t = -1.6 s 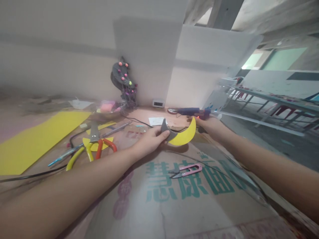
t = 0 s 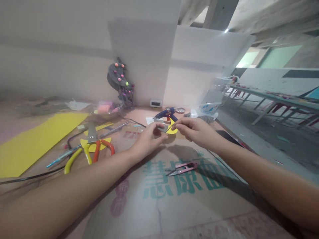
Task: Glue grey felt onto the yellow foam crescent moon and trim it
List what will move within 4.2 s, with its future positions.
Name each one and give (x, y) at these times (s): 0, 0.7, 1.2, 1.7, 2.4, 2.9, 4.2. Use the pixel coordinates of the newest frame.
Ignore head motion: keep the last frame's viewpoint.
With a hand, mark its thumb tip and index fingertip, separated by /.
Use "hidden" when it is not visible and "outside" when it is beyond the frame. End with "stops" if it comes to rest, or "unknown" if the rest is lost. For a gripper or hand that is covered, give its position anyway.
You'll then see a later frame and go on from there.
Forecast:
yellow foam crescent moon, partly grey: (171, 129) (177, 135) (174, 139) (175, 144) (177, 142) (177, 144) (174, 134)
grey yarn strand: (172, 127) (180, 127) (177, 131) (181, 129) (171, 128) (173, 135) hidden
left hand: (168, 136)/(166, 128) (172, 140)/(168, 136) (165, 132)/(167, 131) (163, 131)/(167, 128) (162, 131)/(165, 130) (164, 132)/(167, 132) (169, 135)/(167, 132)
right hand: (176, 126)/(173, 132) (182, 128)/(177, 125) (180, 132)/(176, 132) (180, 129)/(183, 131) (177, 130)/(171, 127) (173, 137)/(174, 136) (176, 132)/(177, 137)

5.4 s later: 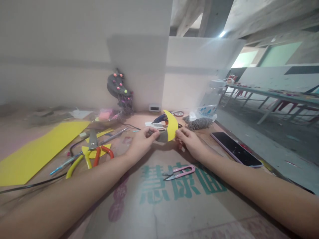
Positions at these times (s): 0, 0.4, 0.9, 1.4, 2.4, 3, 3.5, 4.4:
left hand: (160, 132)/(158, 134) (166, 143)/(165, 137) (162, 136)/(162, 141) (158, 131)/(158, 135) (162, 135)/(162, 137) (164, 139)/(164, 142) (165, 142)/(163, 144) (162, 136)/(163, 140)
right hand: (175, 131)/(178, 136) (170, 139)/(173, 145) stops

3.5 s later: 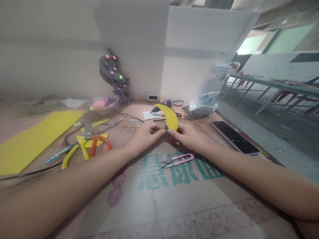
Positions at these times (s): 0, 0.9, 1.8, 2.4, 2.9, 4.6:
yellow foam crescent moon, partly grey: (171, 121) (170, 120) (169, 121) (169, 119) (177, 114) (159, 137)
left hand: (165, 131)/(162, 134) (161, 125)/(162, 129) (165, 133)/(162, 135) (164, 131)/(163, 132) (164, 128)/(163, 124) (158, 120)/(159, 125)
right hand: (168, 131)/(170, 136) (169, 129)/(171, 135) (168, 130)/(168, 134) (168, 130)/(170, 135) (172, 124)/(176, 131) (170, 128)/(169, 130)

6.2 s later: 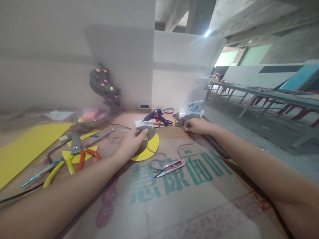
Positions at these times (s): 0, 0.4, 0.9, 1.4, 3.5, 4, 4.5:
blue hot glue gun: (156, 116) (156, 116) (156, 116) (156, 116) (159, 113) (181, 129) (175, 138)
grey yarn strand: (185, 143) (185, 142) (183, 144) (192, 122) (157, 159) stops
left hand: (149, 130)/(150, 133) (150, 130)/(151, 135) (150, 130)/(151, 136) (150, 131)/(150, 135) (151, 131)/(149, 140) (147, 128)/(146, 138) (147, 128)/(145, 137)
right hand: (185, 130)/(187, 131) (184, 126)/(189, 127) (182, 125)/(184, 129) (196, 96)/(192, 104) (157, 120)/(158, 121) (173, 133)/(175, 138) (168, 144)/(171, 146)

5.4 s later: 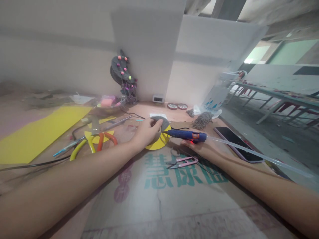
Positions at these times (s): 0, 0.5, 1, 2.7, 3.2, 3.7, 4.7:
blue hot glue gun: (188, 135) (187, 136) (188, 135) (192, 131) (192, 130) (192, 129) hidden
right hand: (180, 141)/(179, 136) (179, 141)/(178, 136) (180, 140)/(180, 138) (183, 134)/(188, 137) (184, 133)/(186, 134) (184, 131)/(188, 135) unknown

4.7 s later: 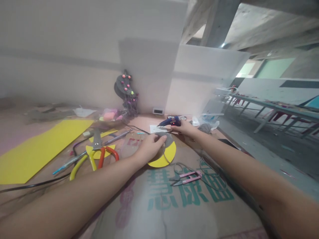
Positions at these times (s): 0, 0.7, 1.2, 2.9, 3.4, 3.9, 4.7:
yellow foam crescent moon, partly grey: (167, 154) (164, 146) (166, 151) (168, 159) stops
grey yarn strand: (179, 167) (171, 151) (177, 148) (178, 146) (179, 146) (182, 145) (180, 142)
left hand: (167, 137)/(164, 146) (160, 128)/(157, 139) (165, 134)/(162, 143) (171, 141)/(166, 150) stops

